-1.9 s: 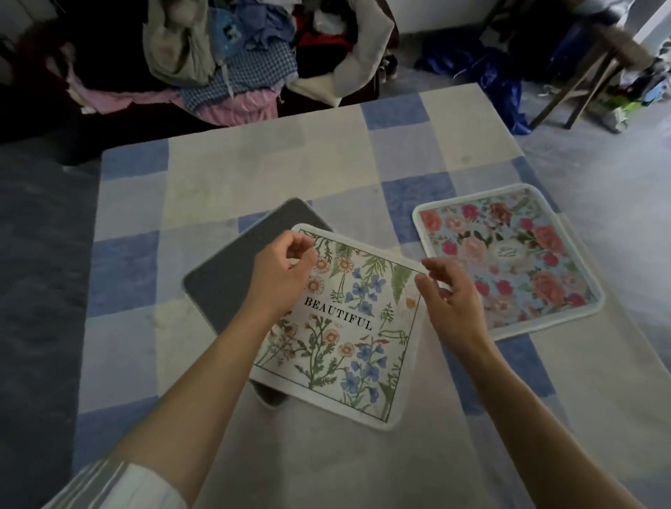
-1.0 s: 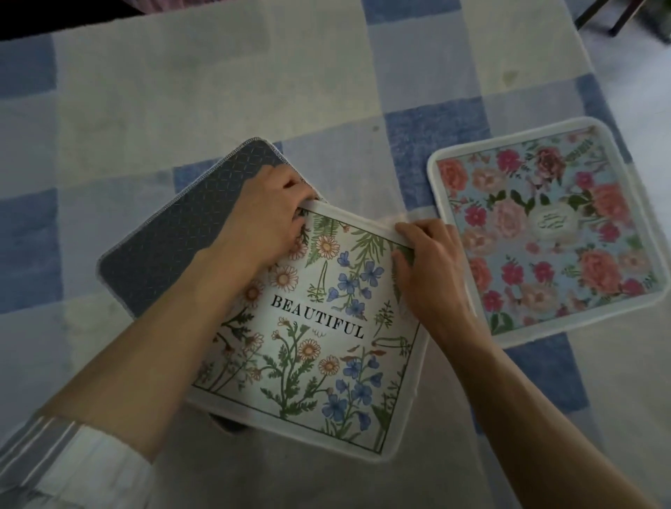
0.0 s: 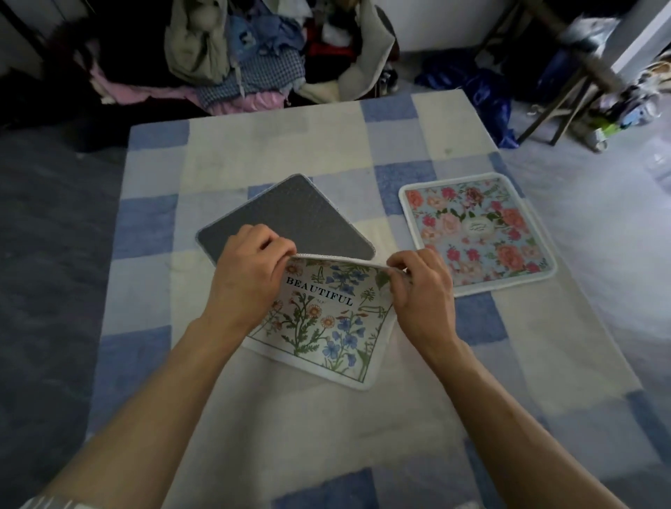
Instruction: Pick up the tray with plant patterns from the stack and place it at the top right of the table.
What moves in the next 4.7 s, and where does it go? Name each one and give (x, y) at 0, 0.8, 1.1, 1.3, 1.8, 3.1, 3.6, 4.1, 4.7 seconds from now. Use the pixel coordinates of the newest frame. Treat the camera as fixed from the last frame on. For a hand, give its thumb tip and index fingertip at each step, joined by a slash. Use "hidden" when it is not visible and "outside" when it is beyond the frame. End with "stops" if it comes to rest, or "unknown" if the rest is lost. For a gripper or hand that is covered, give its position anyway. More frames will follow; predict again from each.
wildflower plant-pattern tray mat with BEAUTIFUL text: (320, 307) (374, 490) outside outside outside (364, 400) stops
left hand: (286, 252)/(288, 250) (288, 438)/(290, 422) outside outside outside (324, 337)/(327, 314) (331, 372)/(327, 342) (314, 443)/(316, 408) outside/(320, 482)
right hand: (394, 268)/(390, 266) (482, 397)/(477, 396) outside/(566, 502) (569, 508)/outside (503, 462)/(499, 464) (406, 321)/(401, 307) (411, 343)/(406, 322) (425, 432)/(422, 408) outside/(389, 482)

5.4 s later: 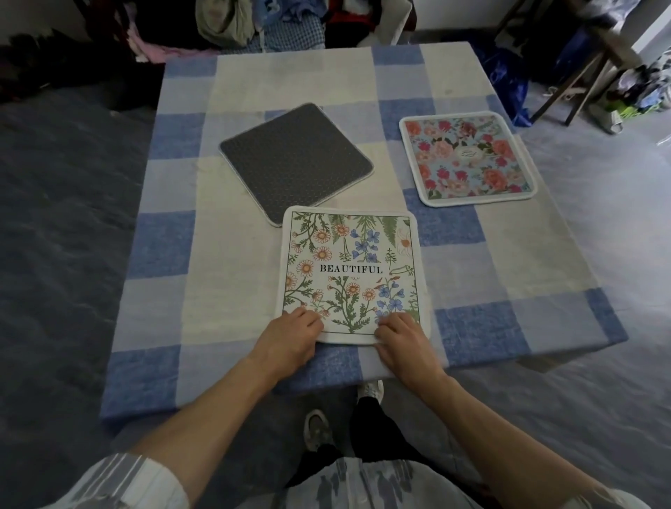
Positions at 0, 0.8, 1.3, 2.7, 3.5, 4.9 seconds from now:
wildflower plant-pattern tray mat with BEAUTIFUL text: (351, 273) (356, 290) stops
left hand: (310, 341)/(314, 331) (317, 395)/(328, 374) (309, 389)/(317, 374) (300, 398)/(307, 385) (313, 385)/(312, 364) (310, 358)/(301, 332)
right hand: (381, 346)/(379, 338) (420, 355)/(415, 350) (437, 354)/(433, 346) (431, 363)/(429, 359) (418, 358)/(407, 338) (397, 342)/(400, 306)

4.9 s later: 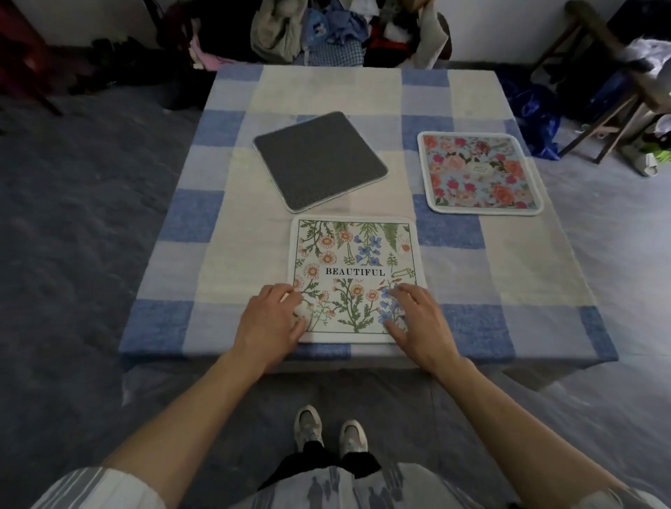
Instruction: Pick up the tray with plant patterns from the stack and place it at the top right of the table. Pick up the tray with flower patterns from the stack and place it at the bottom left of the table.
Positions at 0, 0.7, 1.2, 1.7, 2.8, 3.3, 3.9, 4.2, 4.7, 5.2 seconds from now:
white rose-pattern tray mat with gray backing: (320, 160) (320, 160) (320, 160) (320, 160) (320, 160) (320, 160) (320, 160) (320, 160) (319, 160) (321, 143)
left hand: (304, 322)/(299, 299) (228, 267)/(223, 234) (179, 238)/(176, 211) (152, 187)/(155, 170) (121, 127)/(125, 118) (150, 75)/(155, 75) (230, 90)/(236, 86) (249, 128)/(260, 123) (261, 151)/(262, 150) (282, 114)/(281, 118)
right hand: (384, 321)/(392, 290) (288, 265)/(310, 236) (243, 257)/(263, 228) (212, 224)/(225, 201) (152, 176)/(172, 167) (168, 122)/(181, 116) (242, 125)/(257, 123) (256, 149)/(272, 146) (269, 177)/(278, 173) (290, 153)/(290, 149)

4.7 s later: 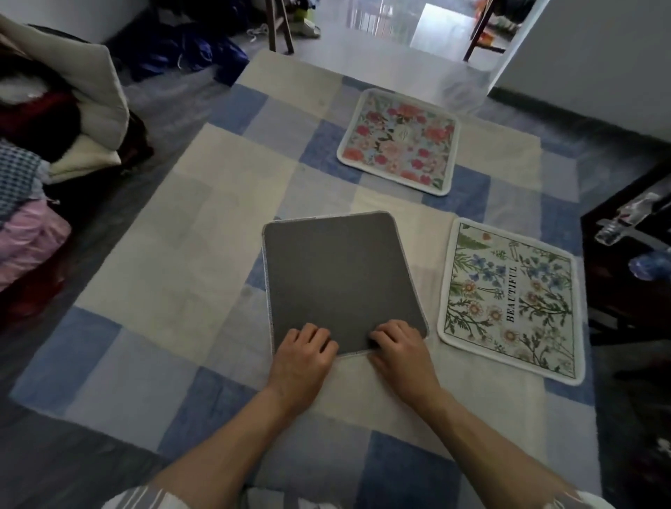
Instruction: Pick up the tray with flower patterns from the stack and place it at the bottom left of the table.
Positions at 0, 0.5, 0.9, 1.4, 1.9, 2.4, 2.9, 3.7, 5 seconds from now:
white rose-pattern tray mat with gray backing: (340, 281) (339, 269) (340, 252) (343, 264) (346, 256) (349, 237) (347, 216) (351, 156) (343, 162)
left hand: (322, 357)/(323, 356) (322, 303)/(322, 308) (316, 255)/(318, 261) (319, 287)/(313, 251) (321, 257)/(326, 233) (313, 229)/(316, 216) (315, 225)/(317, 192) (322, 202)/(324, 171) (310, 185)/(308, 187)
right hand: (373, 357)/(374, 341) (379, 314)/(375, 311) (385, 264)/(382, 261) (363, 287)/(371, 254) (375, 269)/(379, 237) (389, 246)/(390, 233) (386, 233)/(391, 205) (375, 210)/(383, 175) (370, 208)/(367, 205)

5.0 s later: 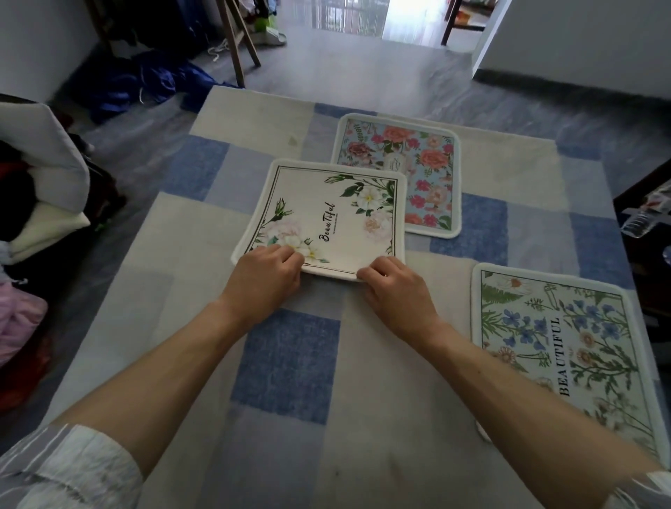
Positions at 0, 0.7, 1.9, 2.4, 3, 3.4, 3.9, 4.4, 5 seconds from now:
white rose-pattern tray mat with gray backing: (329, 219) (311, 344) (298, 490) (302, 486) (300, 502) (300, 502) (300, 502) (300, 502) (305, 497)
left hand: (291, 269)/(289, 272) (258, 433)/(251, 444) outside outside outside outside outside outside outside/(197, 508)
right hand: (370, 283)/(367, 279) (358, 469)/(348, 453) outside outside outside outside outside/(277, 499) (310, 444)/(300, 414) (309, 398)/(297, 389)

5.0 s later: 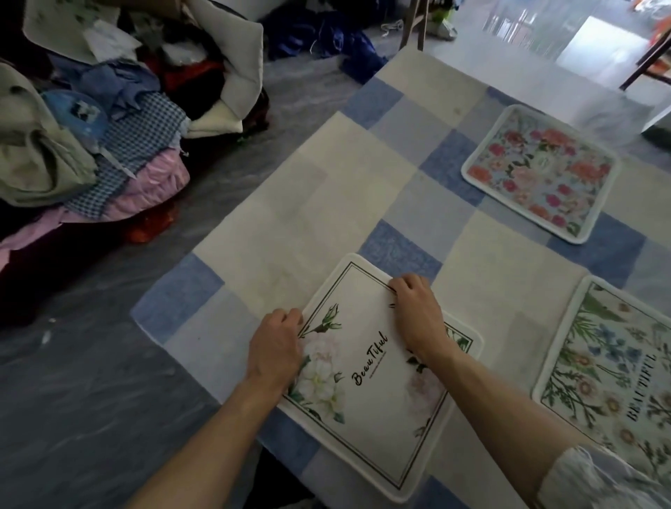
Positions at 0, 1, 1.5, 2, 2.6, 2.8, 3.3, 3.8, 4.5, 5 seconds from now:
white rose-pattern tray mat with gray backing: (371, 365) (377, 413) (378, 418) (376, 425) (379, 424) (378, 425) (383, 403) (384, 401) (378, 405) (374, 403)
left hand: (293, 337)/(299, 327) (357, 328)/(371, 332) (365, 346)/(380, 340) (330, 378)/(338, 366) outside/(309, 485) (284, 508)/(299, 490) (285, 461)/(297, 452) (287, 462)/(295, 457) (288, 450)/(282, 452) (263, 467)/(279, 460)
right hand: (400, 301)/(393, 291) (474, 446)/(464, 422) (454, 447)/(461, 429) (414, 454)/(425, 428) outside/(369, 507) outside/(362, 502) (343, 505)/(354, 477) outside outside outside

